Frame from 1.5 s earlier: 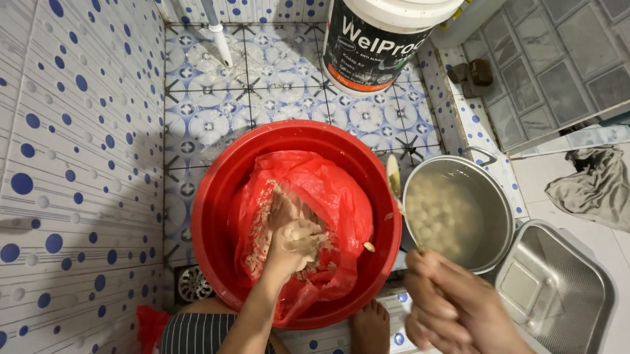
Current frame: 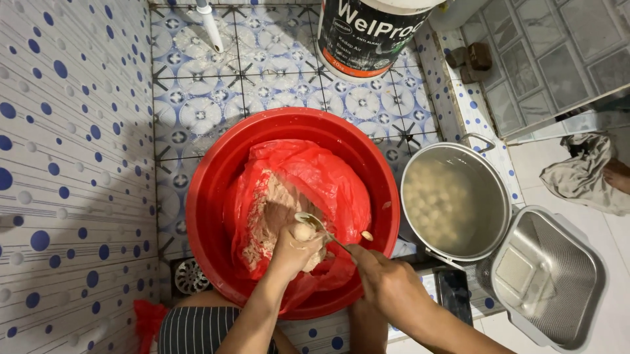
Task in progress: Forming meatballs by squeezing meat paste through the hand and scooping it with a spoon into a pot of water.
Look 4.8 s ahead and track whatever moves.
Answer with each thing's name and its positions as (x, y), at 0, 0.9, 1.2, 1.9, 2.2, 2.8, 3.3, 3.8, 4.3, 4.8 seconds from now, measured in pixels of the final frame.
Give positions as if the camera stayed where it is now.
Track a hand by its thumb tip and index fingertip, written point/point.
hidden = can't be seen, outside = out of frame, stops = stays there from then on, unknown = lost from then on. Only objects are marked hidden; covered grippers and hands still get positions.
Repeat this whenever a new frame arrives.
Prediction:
metal spoon: (326, 234) (402, 217) (439, 205) (360, 240) (345, 258) (408, 203) (428, 224) (443, 206) (435, 211) hidden
pale meatball: (302, 232) (388, 200) (429, 194) hidden hidden hidden hidden hidden hidden hidden
left hand: (325, 236)/(322, 236) (313, 235)/(308, 240) (313, 236)/(307, 244) (320, 220)/(303, 218) (325, 239)/(330, 224) (297, 209)/(290, 213) (323, 227)/(306, 229) (313, 219)/(309, 215) (320, 220)/(303, 226) (321, 220)/(305, 224)
right hand: (369, 271)/(351, 244) (424, 241)/(415, 243) (450, 223)/(447, 217) (380, 259)/(372, 255) (365, 270)/(353, 274) (428, 225)/(421, 223) (442, 234)/(438, 230) (460, 228)/(456, 221) (456, 229)/(448, 227) (481, 237)/(477, 241)

